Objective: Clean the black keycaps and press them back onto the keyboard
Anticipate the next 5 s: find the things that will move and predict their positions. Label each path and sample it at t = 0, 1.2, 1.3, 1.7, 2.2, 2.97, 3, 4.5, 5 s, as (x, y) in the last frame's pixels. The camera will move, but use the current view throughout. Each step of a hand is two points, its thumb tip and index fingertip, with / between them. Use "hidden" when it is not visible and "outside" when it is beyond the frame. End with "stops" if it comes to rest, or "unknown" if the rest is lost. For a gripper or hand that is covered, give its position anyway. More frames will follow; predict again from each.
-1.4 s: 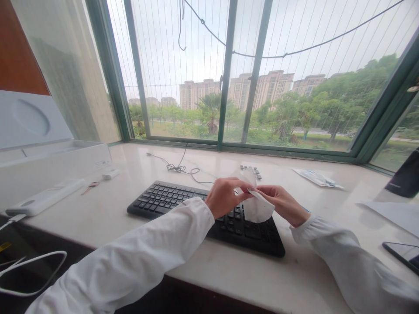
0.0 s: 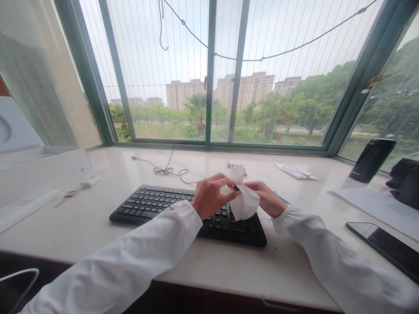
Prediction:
white cleaning wipe: (244, 200) (242, 203) (243, 203) (243, 198) (238, 202) (243, 188) (243, 186) (219, 177) (219, 177)
black keycap: (236, 188) (234, 190) (234, 190) (233, 186) (230, 191) (226, 180) (226, 179) (234, 212) (234, 212)
left hand: (240, 192)/(235, 187) (237, 191)/(235, 188) (237, 192)/(236, 187) (234, 190)/(235, 186) (231, 192)/(236, 188) (229, 184)/(230, 178) (228, 183)/(229, 177) (236, 217)/(235, 213) (234, 214)/(234, 213)
right hand: (238, 188)/(232, 190) (236, 191)/(232, 198) (237, 191)/(233, 197) (239, 187)/(234, 190) (236, 190)/(230, 191) (241, 188)/(238, 186) (241, 186)/(239, 184) (235, 211)/(237, 214) (236, 213)/(236, 214)

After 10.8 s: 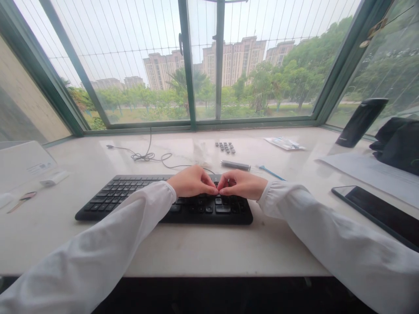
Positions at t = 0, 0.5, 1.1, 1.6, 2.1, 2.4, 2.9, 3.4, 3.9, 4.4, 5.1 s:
white cleaning wipe: (204, 158) (204, 158) (204, 158) (204, 158) (204, 158) (204, 158) (204, 158) (204, 158) (202, 149) (205, 149) (207, 161)
black keycap: hidden hidden hidden hidden hidden (212, 142) (190, 155) (189, 156) (197, 160) (203, 160) (209, 159)
left hand: (219, 194)/(214, 194) (219, 194)/(214, 193) (191, 164)/(193, 165) (187, 164)/(188, 168) (190, 163)/(189, 167) (188, 161)/(186, 165) (195, 160)/(193, 156) (191, 159)/(190, 157) (199, 162)/(197, 158) (203, 160)/(206, 160) (207, 162)/(209, 156)
right hand: (220, 193)/(219, 192) (221, 196)/(221, 194) (235, 165)/(236, 165) (219, 146)/(222, 147) (213, 144)/(218, 143) (210, 143)/(213, 144) (190, 163)/(194, 152) (198, 163)/(204, 156) (208, 149)/(207, 151) (204, 159)/(203, 157) (206, 156)/(206, 161)

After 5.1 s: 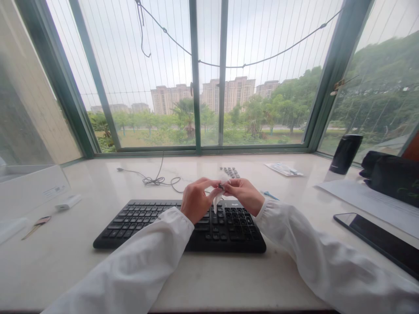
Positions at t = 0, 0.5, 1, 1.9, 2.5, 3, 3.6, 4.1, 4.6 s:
white cleaning wipe: (219, 188) (220, 185) (222, 186) (225, 187) (220, 193) (222, 193) (225, 190) (217, 176) (211, 185)
black keycap: (221, 186) (219, 184) (220, 187) (219, 182) (217, 188) (218, 186) (217, 185) (216, 190) (224, 198)
left hand: (220, 189)/(221, 183) (222, 190)/(216, 185) (221, 190)/(219, 185) (224, 185)/(221, 182) (219, 189)/(217, 186) (219, 189)/(216, 187) (218, 187)/(215, 186) (217, 193)/(217, 190) (225, 202)/(225, 199)
right hand: (221, 184)/(218, 188) (222, 181)/(219, 185) (223, 184)/(221, 190) (224, 182)/(220, 186) (221, 185)/(216, 187) (219, 184)/(218, 187) (222, 179)/(221, 184) (219, 171)/(221, 169) (229, 197)/(230, 201)

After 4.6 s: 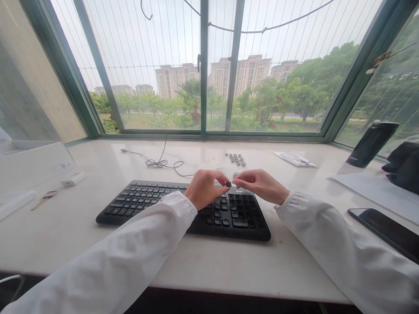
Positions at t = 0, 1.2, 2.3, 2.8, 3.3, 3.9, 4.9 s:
black keycap: (228, 184) (232, 198) stops
left hand: (228, 188)/(229, 185) (233, 198)/(230, 199) (234, 201)/(229, 200) (233, 201)/(230, 200) (233, 202)/(231, 199) (233, 203)/(230, 200) (233, 198)/(228, 199)
right hand: (234, 183)/(234, 187) (233, 197)/(235, 200) (233, 197)/(234, 200) (236, 203)/(233, 201) (236, 201)/(233, 200) (236, 203)/(234, 200) (233, 199)/(233, 201)

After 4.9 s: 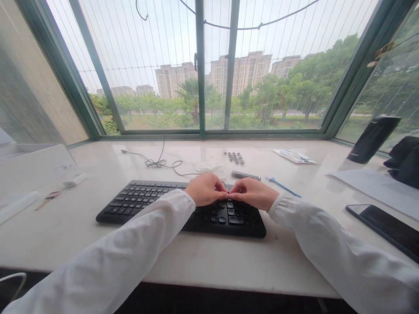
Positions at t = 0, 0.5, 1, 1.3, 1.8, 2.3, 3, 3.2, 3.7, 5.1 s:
black keycap: hidden hidden hidden hidden hidden (217, 149) (202, 160) (200, 159) (206, 167) (217, 165)
left hand: (230, 196)/(226, 197) (225, 185)/(222, 187) (195, 166)/(195, 167) (189, 169)/(197, 160) (195, 168)/(194, 172) (193, 166)/(193, 169) (201, 163)/(199, 162) (200, 163)/(199, 161) (207, 169)/(205, 167) (216, 168)/(218, 164)
right hand: (230, 198)/(230, 199) (234, 186)/(234, 187) (245, 174)/(247, 176) (242, 165)/(245, 168) (225, 152)/(226, 149) (216, 151)/(218, 150) (203, 160)/(205, 163) (218, 167)/(220, 163) (212, 157)/(214, 162) (219, 162)/(212, 168)

